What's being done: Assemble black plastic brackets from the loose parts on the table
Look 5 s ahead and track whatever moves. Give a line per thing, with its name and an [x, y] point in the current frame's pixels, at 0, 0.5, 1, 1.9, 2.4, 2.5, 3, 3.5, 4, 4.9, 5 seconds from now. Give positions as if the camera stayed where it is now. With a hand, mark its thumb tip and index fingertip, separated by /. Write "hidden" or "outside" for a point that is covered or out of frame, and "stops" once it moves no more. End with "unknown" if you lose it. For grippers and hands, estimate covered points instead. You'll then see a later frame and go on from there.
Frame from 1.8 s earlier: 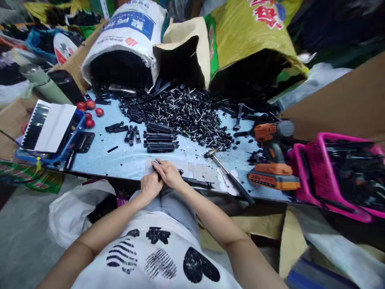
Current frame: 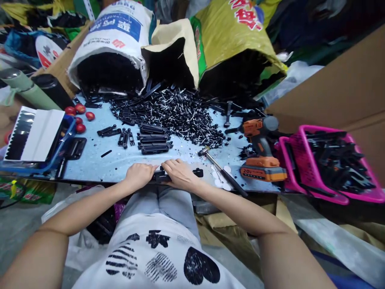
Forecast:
black plastic hinged bracket: [161, 173] [166, 177] [179, 221] [150, 148] [145, 151] stops
flat black plastic arm: [186, 174] [175, 179] [192, 225] hidden hidden hidden hidden hidden hidden hidden hidden
black plastic channel piece: hidden hidden hidden hidden hidden hidden [201, 88] [188, 155] [181, 167] [171, 164] [171, 162]
short black plastic link: hidden hidden hidden hidden hidden hidden [109, 104] [154, 164] [154, 159] [157, 160] [159, 163]
left hand: [157, 166]/[148, 170] [160, 173]/[151, 175] [166, 234]/[180, 203] [155, 155]/[155, 142] [125, 117]/[119, 114] [117, 112]/[108, 111] [115, 107]/[110, 105] [148, 167]/[153, 161] [150, 162]/[154, 157] [162, 162]/[162, 153] [161, 163]/[163, 154]
right hand: [161, 182]/[164, 167] [175, 188]/[184, 177] unknown

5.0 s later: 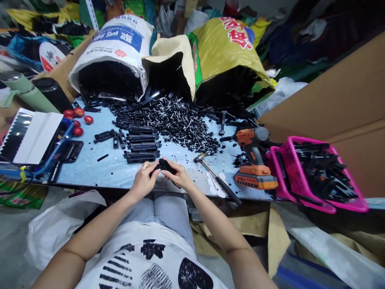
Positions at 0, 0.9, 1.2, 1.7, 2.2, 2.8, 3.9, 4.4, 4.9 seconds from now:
black plastic channel piece: [167, 167] [162, 165] [163, 167] [160, 176] [162, 171] [151, 172] [160, 176] stops
short black plastic link: [155, 168] [156, 162] [151, 168] [145, 175] hidden hidden [148, 182] stops
flat black plastic arm: [223, 122] [223, 122] [223, 122] [223, 122] [224, 113] [171, 180] [186, 186] stops
left hand: [157, 169]/[159, 159] [155, 165]/[159, 154] [156, 164]/[162, 156] [149, 174]/[148, 162] [155, 172]/[161, 167] [168, 184]/[165, 168] [169, 137]/[170, 139] [142, 169]/[144, 167] [141, 171]/[144, 169]
right hand: [162, 171]/[160, 157] [161, 170]/[161, 154] [162, 171]/[166, 155] [187, 134]/[188, 128] [213, 110]/[214, 109] [175, 183]/[178, 180] [181, 151]/[180, 147] [178, 146]/[175, 144] [180, 171]/[176, 169]

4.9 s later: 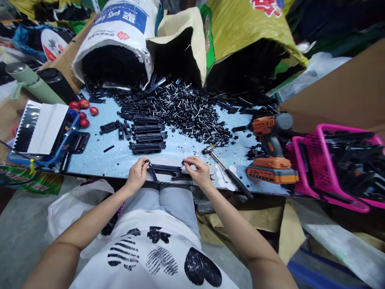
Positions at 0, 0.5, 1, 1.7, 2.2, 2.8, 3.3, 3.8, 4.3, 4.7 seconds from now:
flat black plastic arm: [188, 177] [188, 177] [188, 177] [188, 177] [188, 177] [188, 177] [188, 177] [188, 177] [183, 181] [180, 184]
left hand: [147, 163]/[149, 161] [148, 164]/[150, 162] [151, 166]/[153, 163] [164, 165]/[167, 158] [178, 175]/[179, 163] [159, 177]/[155, 182] [157, 177]/[154, 182] [174, 172]/[175, 165] [170, 178]/[168, 167] [165, 166]/[158, 169]
right hand: [187, 163]/[183, 162] [186, 169]/[182, 166] [186, 172]/[181, 168] [157, 185]/[162, 181] [161, 181]/[160, 178] [154, 170]/[147, 163] [154, 172]/[150, 165] [158, 179]/[161, 178] [184, 180]/[194, 177] [181, 186]/[189, 182]

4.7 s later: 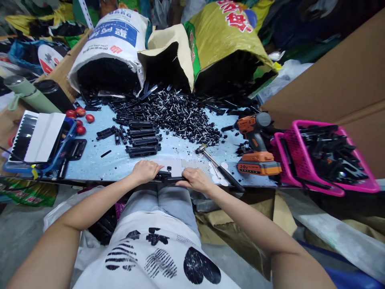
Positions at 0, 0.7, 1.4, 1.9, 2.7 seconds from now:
black plastic channel piece: [164, 174] [164, 175] [166, 229] [144, 164] [143, 162]
flat black plastic arm: [176, 180] [185, 176] [179, 235] hidden hidden
left hand: [162, 167]/[155, 170] [160, 163]/[153, 167] [152, 238]/[167, 210] [150, 171]/[147, 160] [167, 177]/[164, 167]
right hand: [177, 184]/[185, 180] [167, 183]/[170, 169] [165, 202]/[151, 188] [179, 155]/[178, 153] [172, 167]/[171, 166]

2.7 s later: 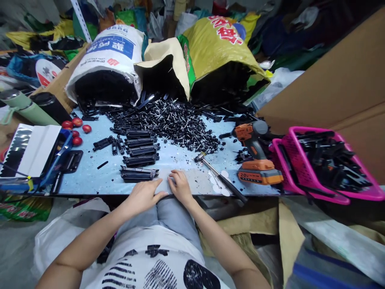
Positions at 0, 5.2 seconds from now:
orange cordless drill: [256, 149] [248, 145]
right hand: [170, 178]/[169, 177] [216, 132]/[226, 132]

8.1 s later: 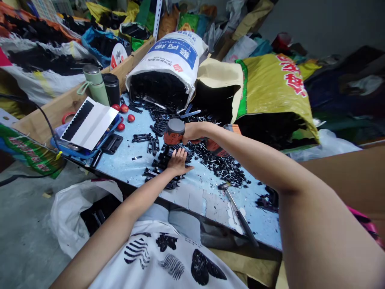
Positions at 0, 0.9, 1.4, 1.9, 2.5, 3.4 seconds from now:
orange cordless drill: hidden [185, 158] [204, 154] [224, 149] [228, 148] [226, 164]
left hand: [193, 167]/[186, 152] [188, 183]/[181, 166] [188, 183]/[181, 166] [184, 167]/[180, 154] [182, 158]/[184, 149] [183, 182]/[180, 165]

